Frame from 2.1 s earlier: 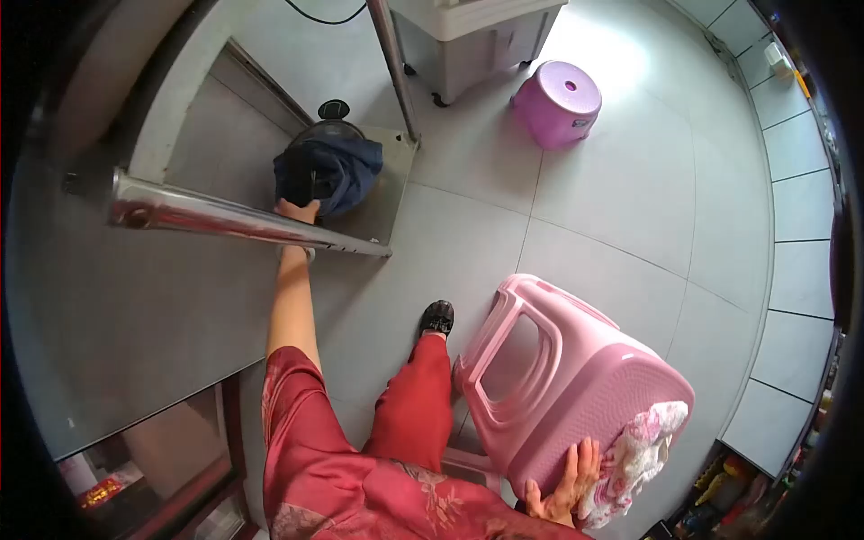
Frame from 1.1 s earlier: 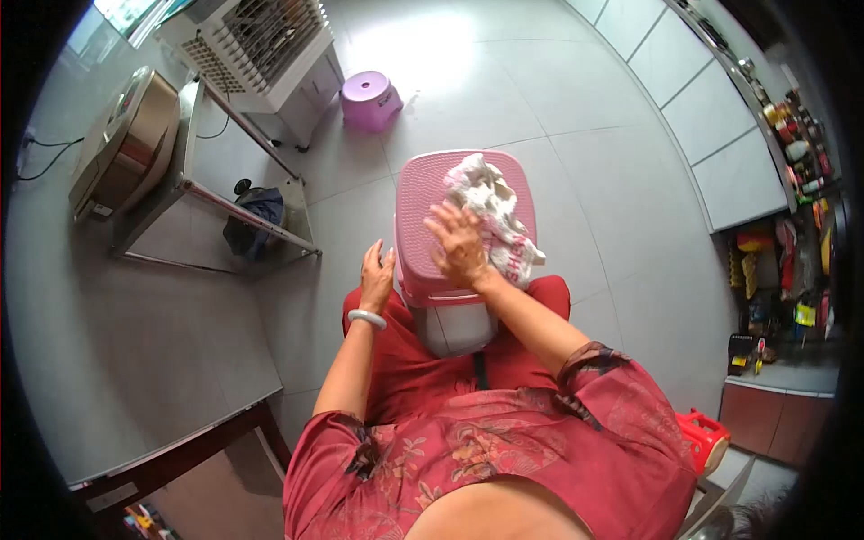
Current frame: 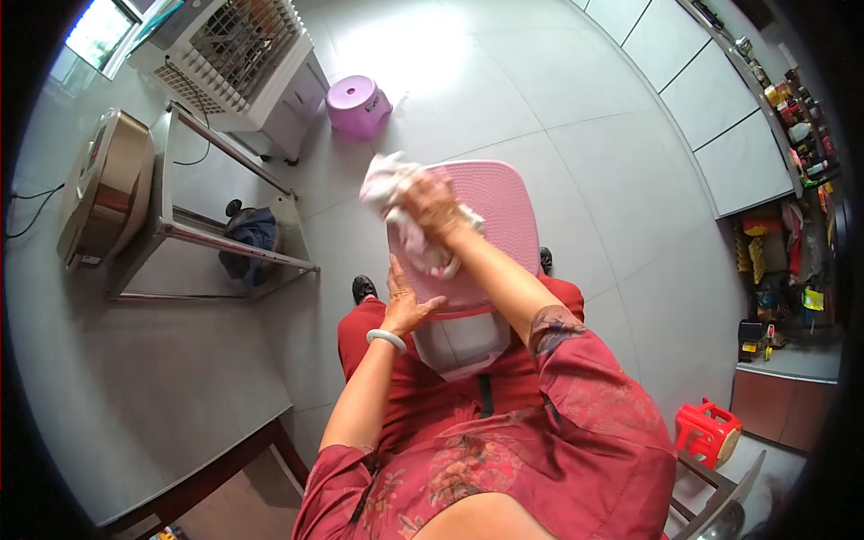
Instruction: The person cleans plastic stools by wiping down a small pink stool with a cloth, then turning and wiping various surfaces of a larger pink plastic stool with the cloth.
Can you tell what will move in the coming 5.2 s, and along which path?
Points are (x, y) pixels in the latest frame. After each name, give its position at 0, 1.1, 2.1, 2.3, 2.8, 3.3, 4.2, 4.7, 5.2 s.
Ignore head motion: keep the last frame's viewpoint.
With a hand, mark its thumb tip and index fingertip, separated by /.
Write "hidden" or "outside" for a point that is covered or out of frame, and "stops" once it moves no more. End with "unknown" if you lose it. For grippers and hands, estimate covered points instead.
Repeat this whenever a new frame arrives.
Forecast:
white cloth with pink print: (412, 209) (489, 234) (490, 244) (490, 244) (490, 244) (490, 244) (490, 244) (509, 209) (512, 175)
large pink plastic stool: (466, 236) (466, 236) (445, 243) (448, 242) (452, 243) (456, 238) (512, 240) (533, 236) (533, 236)
left hand: (445, 302)/(388, 256) (443, 299)/(385, 255) (444, 307)/(388, 263) (443, 308)/(386, 268) (435, 312)/(390, 261) (444, 302)/(393, 257) (479, 260)/(461, 208) (483, 256)/(474, 202) (509, 235)/(515, 189)
right hand: (401, 207)/(399, 182) (493, 259)/(498, 233) (442, 354)/(439, 356) (438, 332)/(435, 334) (427, 332)/(423, 333) (531, 294)/(530, 293) (565, 291)/(573, 284) (486, 213)/(503, 188) (526, 142)/(533, 150)

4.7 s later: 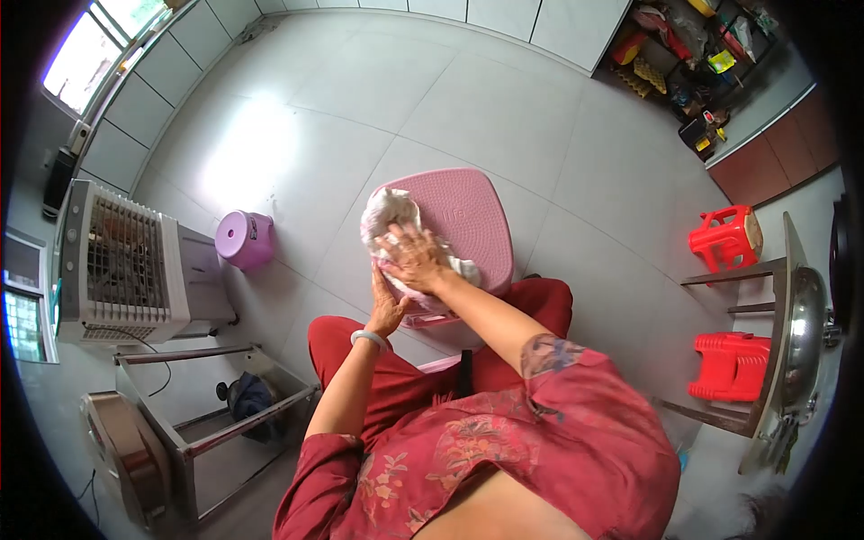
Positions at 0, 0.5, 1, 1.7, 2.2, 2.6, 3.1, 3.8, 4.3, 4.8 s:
white cloth with pink print: (402, 243) (387, 211) (490, 203) (503, 231) (498, 292) (440, 303) (413, 304) (377, 286) (376, 189) (495, 185)
left hand: (413, 295)/(373, 261) (418, 264)/(392, 228) (424, 254)/(397, 222) (425, 254)/(397, 224) unknown
right hand: (386, 265)/(383, 234) (374, 179)/(386, 177) (484, 185)/(478, 188) (500, 190)/(496, 187) (523, 256)/(516, 250) (473, 298)/(450, 288) (424, 302)/(402, 295) (461, 254)/(469, 225) stops

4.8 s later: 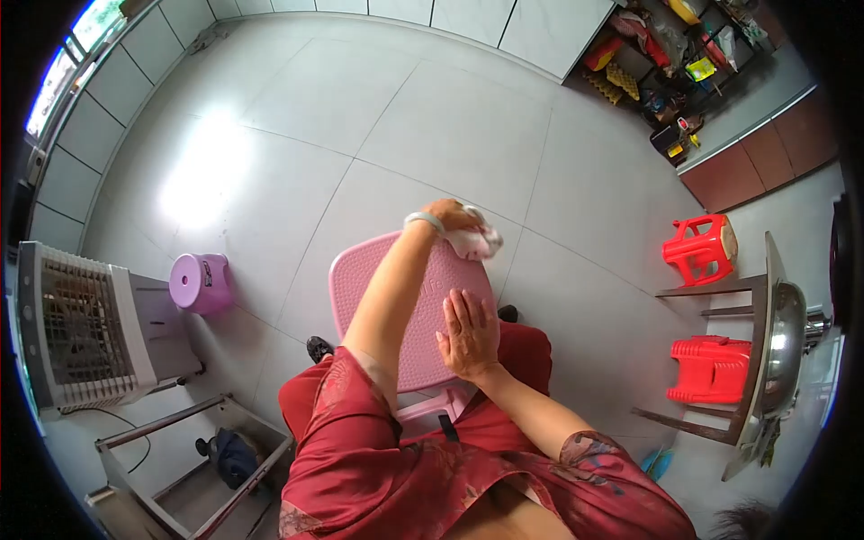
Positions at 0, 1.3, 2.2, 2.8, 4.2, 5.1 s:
white cloth with pink print: (473, 236) (365, 387) (447, 330) (395, 244) (388, 246) (386, 305)
left hand: (465, 229)/(471, 217) (360, 383)/(383, 368) (416, 349)/(404, 335) (373, 355)/(343, 339) (373, 357)/(341, 341) (368, 346)/(339, 335)
right hand: (441, 336)/(450, 301) (443, 335)/(453, 303) (484, 328)/(463, 310) (378, 283)/(371, 251) (374, 289)/(366, 260) (381, 350)/(366, 320)

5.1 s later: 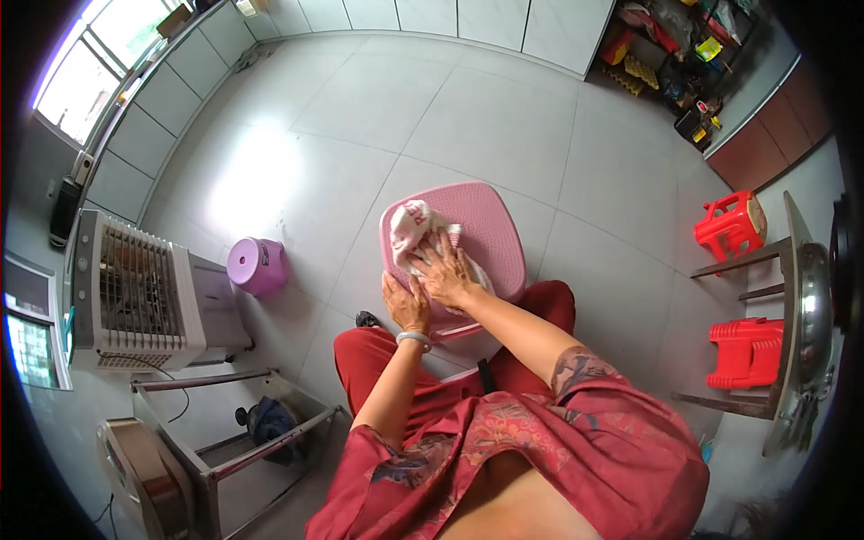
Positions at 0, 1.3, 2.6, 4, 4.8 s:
white cloth with pink print: (425, 240) (424, 228) (475, 189) (502, 209) (521, 271)
right hand: (421, 279)/(409, 254) (417, 265)/(404, 245) (464, 200)/(464, 182) (493, 195)/(487, 185) (527, 249)/(517, 243)

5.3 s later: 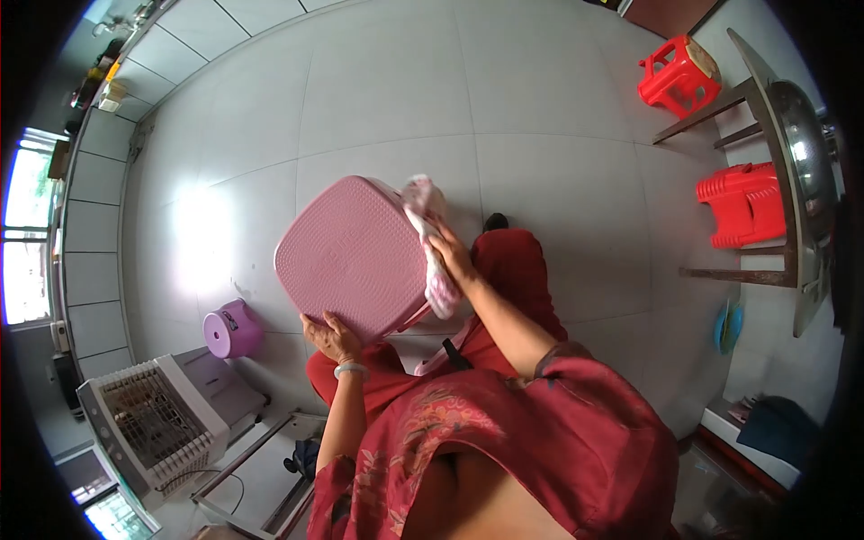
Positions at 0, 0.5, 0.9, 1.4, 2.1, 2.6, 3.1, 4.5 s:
white cloth with pink print: (432, 246) (421, 238) (401, 316) (375, 374) (313, 307) (328, 196) (294, 231) (361, 307)
large pink plastic stool: (355, 261) (355, 261) (355, 261) (355, 261) (355, 261) (355, 261) (355, 261) (374, 226)
left hand: (325, 312)/(299, 314) (325, 313)/(299, 315) (328, 308)/(299, 313) (351, 360)/(327, 355) (355, 342)/(313, 331) (360, 221)/(341, 194) (294, 206)/(300, 203) (344, 294)/(339, 287)
right hand: (427, 236)/(424, 214) (408, 229)/(407, 208) (418, 293)/(420, 285) (364, 354)/(352, 363) (364, 262)/(355, 238) (373, 265)/(368, 233) (370, 263)/(365, 232) (416, 192)/(432, 175)

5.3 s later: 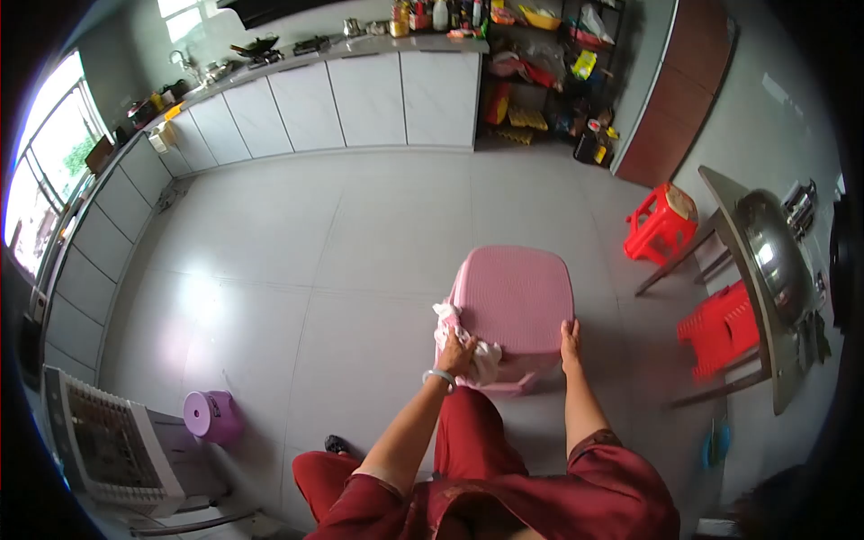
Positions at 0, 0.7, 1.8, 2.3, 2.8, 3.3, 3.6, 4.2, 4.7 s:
white cloth with pink print: (466, 346) (453, 331) (432, 269) (277, 402) (255, 424) (298, 443) (280, 447) (330, 389) (306, 352)
large pink plastic stool: (510, 313) (510, 308) (510, 223) (347, 319) (309, 353) (338, 393) stops
left hand: (476, 338)/(452, 324) (455, 311)/(450, 307) (428, 232)/(431, 214) (181, 346)/(173, 291) (254, 419)/(251, 405) (294, 435)/(293, 430) (276, 445)/(276, 442) (308, 415)/(293, 404) (316, 413)/(295, 402)
right hand: (564, 319)/(574, 318) (568, 304)/(559, 311) (670, 198)/(655, 198) (611, 184)/(562, 155) (351, 336)/(350, 327) (365, 375)/(364, 367) (362, 390)/(373, 370) (334, 408)/(328, 386) (301, 366)/(300, 346)

